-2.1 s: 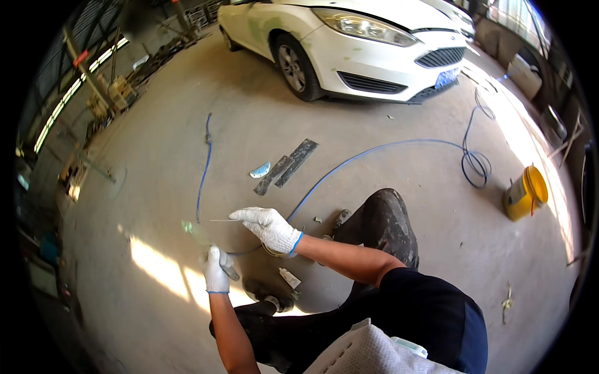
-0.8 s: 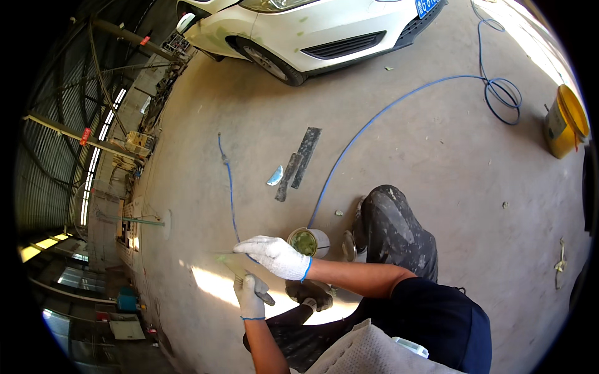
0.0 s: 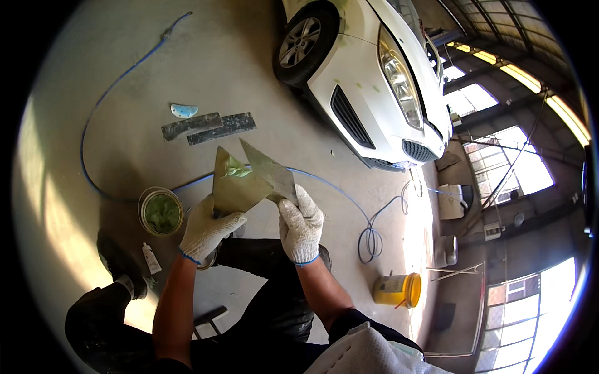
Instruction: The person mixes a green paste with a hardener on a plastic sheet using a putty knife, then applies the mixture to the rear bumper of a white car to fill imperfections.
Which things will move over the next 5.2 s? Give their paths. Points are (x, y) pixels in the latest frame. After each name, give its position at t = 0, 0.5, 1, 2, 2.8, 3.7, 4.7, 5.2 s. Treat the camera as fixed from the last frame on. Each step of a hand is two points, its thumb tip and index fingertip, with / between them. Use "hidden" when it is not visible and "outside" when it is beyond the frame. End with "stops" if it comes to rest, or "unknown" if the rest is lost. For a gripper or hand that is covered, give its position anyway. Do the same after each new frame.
triangular putty knife with handle: (234, 185) (208, 174) (189, 206) (148, 280) (166, 276) (118, 272) (92, 221) (90, 229)
flat rectangular spreader sheet: (271, 172) (232, 151) (239, 230) (221, 278) (214, 253) (177, 241) (65, 216) hidden
round can lid: (200, 248) (200, 248) (200, 248) (200, 248) (200, 248) (200, 248) (197, 249) (175, 203)
left hand: (242, 214)/(235, 203) (215, 200)/(212, 188) (211, 256)/(199, 238) (175, 311)/(163, 297) (191, 306)/(174, 284) (143, 291)/(129, 274) (90, 257)/(83, 244) (90, 258)/(83, 240)
right hand: (282, 206)/(282, 187) (243, 185)/(244, 166) (252, 248)/(245, 230) (256, 290)/(234, 265) (235, 287)/(233, 264) (187, 238)/(176, 226) (211, 239)/(219, 235) (182, 220)/(187, 215)

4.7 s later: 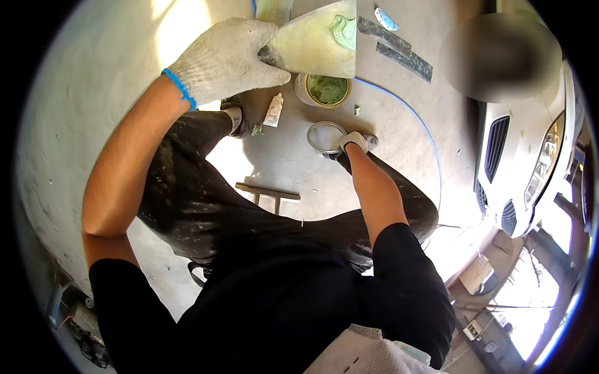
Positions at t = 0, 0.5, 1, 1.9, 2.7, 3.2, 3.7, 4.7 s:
triangular putty knife with handle: (314, 42) (309, 46) (300, 44) (300, 40) (374, 38) (383, 54) (378, 52) (375, 56)
flat rectangular spreader sheet: (273, 9) hidden hidden hidden (340, 0) (370, 12) stops
round can lid: (326, 137) (352, 89) (327, 82) stops
small white hardener tube: (274, 110) (274, 110) (274, 110) (276, 112) (369, 116) (377, 113) stops
left hand: (274, 71)/(269, 53) (280, 73)/(277, 50) (276, 68)/(264, 49) (284, 57)/(271, 39) (354, 76)/(338, 55) (367, 82)/(350, 58) (364, 82)/(352, 58) (358, 81)/(344, 56)
right hand: (341, 138)/(349, 140) (341, 105)/(346, 105) (317, 104)/(319, 100) (281, 111)/(286, 106) (379, 92)/(363, 89) (382, 88)/(371, 87) stops

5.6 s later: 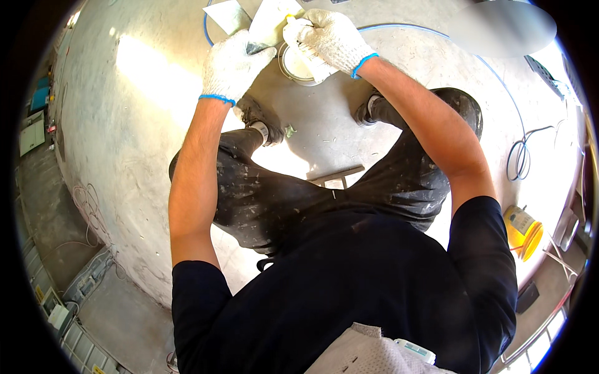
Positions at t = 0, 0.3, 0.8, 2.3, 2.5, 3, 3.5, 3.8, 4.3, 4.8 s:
triangular putty knife with handle: (270, 22) (270, 24) (267, 24) (240, 28) (236, 29) (237, 30) (245, 34) (244, 33) (242, 31) (256, 34)
small white hardener tube: (311, 52) (310, 53) (310, 55) (284, 45) (284, 42) (303, 32) (309, 38) (319, 41) (326, 58) (308, 63)
left hand: (272, 52)/(256, 44) (275, 51)/(257, 48) (272, 51)/(254, 49) (243, 48)/(234, 42) (238, 48)/(229, 41) (240, 49)/(234, 40) (241, 49)/(231, 43) (240, 49)/(231, 43) (240, 49)/(231, 43) (256, 53)/(248, 45)
right hand: (292, 31)/(296, 29) (290, 31)/(293, 29) (291, 33)/(288, 33) (278, 37)/(270, 33) (282, 34)/(269, 29) (293, 29)/(284, 18) (295, 29)/(290, 29) (310, 13)/(297, 28) (310, 52)/(321, 54) (325, 58)/(321, 62)

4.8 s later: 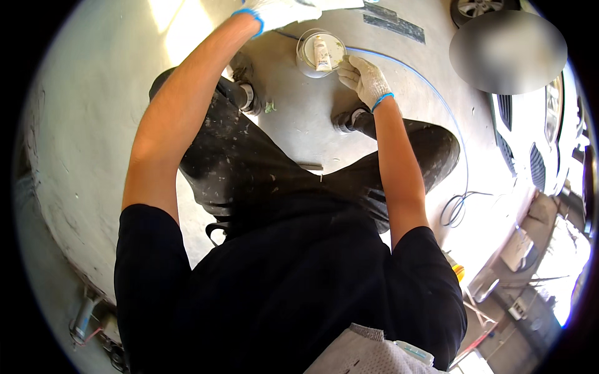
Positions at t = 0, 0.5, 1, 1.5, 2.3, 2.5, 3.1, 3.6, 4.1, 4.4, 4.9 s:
triangular putty knife with handle: (335, 4) (353, 94) (339, 27) (345, 35) (346, 36) (345, 41) (352, 24) (327, 42) (336, 39) (354, 34) (356, 52)
flat rectangular spreader sheet: hidden (312, 60) (426, 62) (402, 40) (409, 38) (402, 40) (436, 54) (417, 74) (426, 56) (420, 68) (431, 55)
left hand: (326, 17)/(316, 8) (340, 131)/(341, 113) (338, 87)/(338, 68) (345, 81)/(340, 70) (347, 82)/(344, 69) (345, 89)/(345, 73) (347, 81)/(340, 44) (330, 84)/(323, 67) (330, 81)/(326, 79) (350, 88)/(348, 75) (358, 100)/(357, 87)
right hand: (353, 56)/(344, 58) (356, 73)/(344, 56) (400, 94)/(405, 68) (395, 78)/(404, 48) (394, 83)/(405, 52) (410, 76)/(420, 49) (430, 68)/(429, 55) (448, 67)/(436, 48) (421, 76)/(429, 52) (415, 102)/(440, 75) (432, 96)/(444, 75)

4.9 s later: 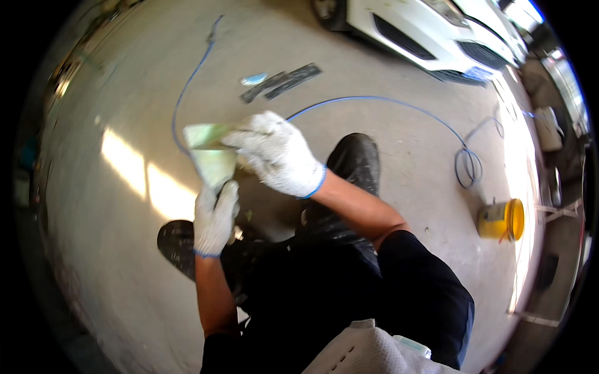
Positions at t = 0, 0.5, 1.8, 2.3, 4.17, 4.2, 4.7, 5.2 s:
triangular putty knife with handle: (213, 161) (191, 154) (211, 170) (219, 162) (225, 150) (226, 151) (231, 151) (216, 144)
flat rectangular spreader sheet: (215, 138) (248, 152) (215, 144) (226, 135) (236, 141) (237, 156) (236, 142) (274, 133)
left hand: (234, 185)/(234, 176) (220, 173)/(198, 156) (230, 186)/(230, 182) (233, 187)/(233, 182) (244, 178)/(244, 175) (245, 178)/(244, 175) (250, 176)/(248, 167) (238, 171)/(223, 149)
right hand: (247, 150)/(230, 138) (252, 130)/(242, 123) (248, 164)/(230, 151) (252, 146)/(236, 130) (259, 151)/(240, 137) (256, 155)/(236, 144) (254, 146)/(241, 139) (282, 116)/(275, 112)

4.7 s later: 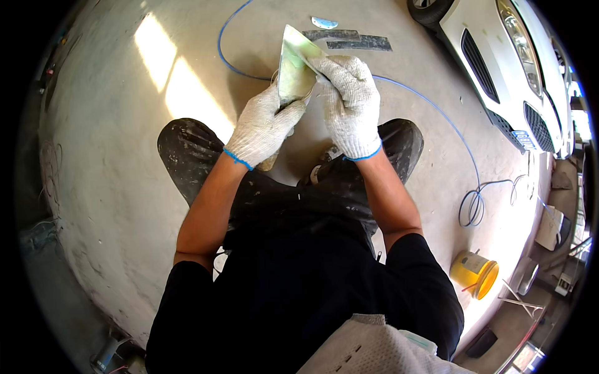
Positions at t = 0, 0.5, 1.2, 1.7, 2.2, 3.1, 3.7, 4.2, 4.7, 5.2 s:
triangular putty knife with handle: (294, 71) (283, 57) (297, 85) (284, 84) (282, 79) (277, 60) (277, 71) (276, 59) (276, 64) (273, 58)
flat rectangular spreader sheet: (311, 64) (346, 77) (346, 51) (345, 80) (311, 63) (307, 91) (327, 36) (300, 70) (300, 59) (277, 64)
left hand: (302, 107)/(302, 96) (293, 96)/(287, 65) (294, 109)/(291, 113) (277, 109)/(281, 120) (289, 118)/(290, 105) (276, 92)/(268, 52) (280, 104)/(280, 101) (288, 98)/(286, 80) (291, 101)/(290, 81) (284, 95)/(282, 82)
right hand: (328, 78)/(320, 63) (364, 65)/(356, 58) (362, 63)/(354, 46) (367, 67)/(351, 49) (327, 93)/(317, 70) (321, 67)/(313, 57) (349, 57)/(341, 36) (320, 89)/(308, 66) (323, 75)/(310, 53) (306, 85)/(296, 61)

